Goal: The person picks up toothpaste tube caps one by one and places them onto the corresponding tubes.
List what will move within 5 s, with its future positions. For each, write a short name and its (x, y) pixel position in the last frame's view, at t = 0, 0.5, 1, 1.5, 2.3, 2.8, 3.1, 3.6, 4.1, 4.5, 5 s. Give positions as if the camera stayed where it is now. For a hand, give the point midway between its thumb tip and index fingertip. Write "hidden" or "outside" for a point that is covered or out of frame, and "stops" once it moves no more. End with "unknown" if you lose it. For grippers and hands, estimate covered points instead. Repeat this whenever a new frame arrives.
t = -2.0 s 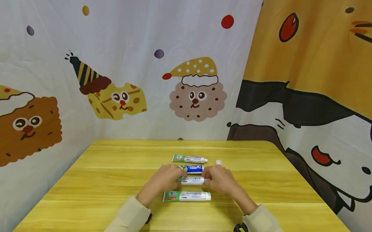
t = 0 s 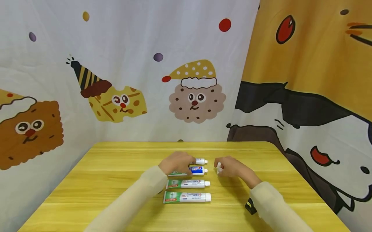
white cap of blue toothpaste: (219, 170) (220, 171) (224, 163) (225, 163) (221, 161) (215, 163) (215, 165) (213, 166) (215, 168) (216, 169) (214, 166)
left hand: (194, 172) (195, 174) (197, 168) (200, 166) (201, 171) stops
right hand: (218, 172) (220, 174) (221, 166) (224, 165) (219, 163) (218, 164) (216, 166) (214, 167) (217, 167) (221, 167) (216, 165)

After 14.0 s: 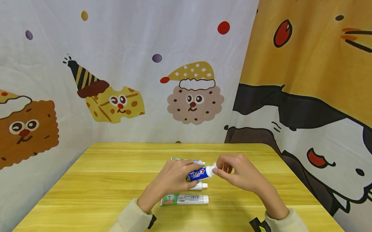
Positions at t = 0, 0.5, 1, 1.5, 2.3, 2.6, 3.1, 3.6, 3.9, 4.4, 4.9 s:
blue toothpaste tube: (195, 175) (195, 174) (195, 174) (195, 174) (195, 173) (195, 173) (196, 172) (196, 167) (195, 166) (190, 167) (190, 172)
white cap of blue toothpaste: (213, 169) (213, 170) (214, 170) (213, 169) (213, 168) (214, 169) (215, 167) (217, 160) (216, 161) (210, 168) (207, 173)
left hand: (202, 175) (202, 176) (202, 175) (202, 176) (202, 174) (202, 174) (204, 174) (196, 173) (192, 171) (186, 170) (185, 174)
right hand: (217, 172) (215, 172) (216, 173) (214, 172) (214, 169) (208, 173) (209, 172) (212, 164) (211, 164) (207, 170) (204, 175)

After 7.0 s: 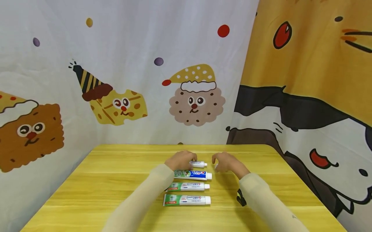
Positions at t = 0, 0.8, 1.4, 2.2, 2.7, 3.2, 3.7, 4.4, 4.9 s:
short green and white toothpaste tube: (195, 164) (197, 161) (200, 155) (197, 164) (197, 162) (197, 165) (197, 166) stops
white cap of short green toothpaste: (217, 165) (219, 160) (225, 155) (222, 159) (218, 157) (216, 158) (213, 160) (212, 161) (214, 165)
left hand: (196, 166) (198, 162) (202, 157) (201, 166) (199, 165) (200, 169) stops
right hand: (216, 168) (219, 163) (225, 157) (222, 161) (220, 158) (218, 158) (215, 162) (213, 162) (218, 165)

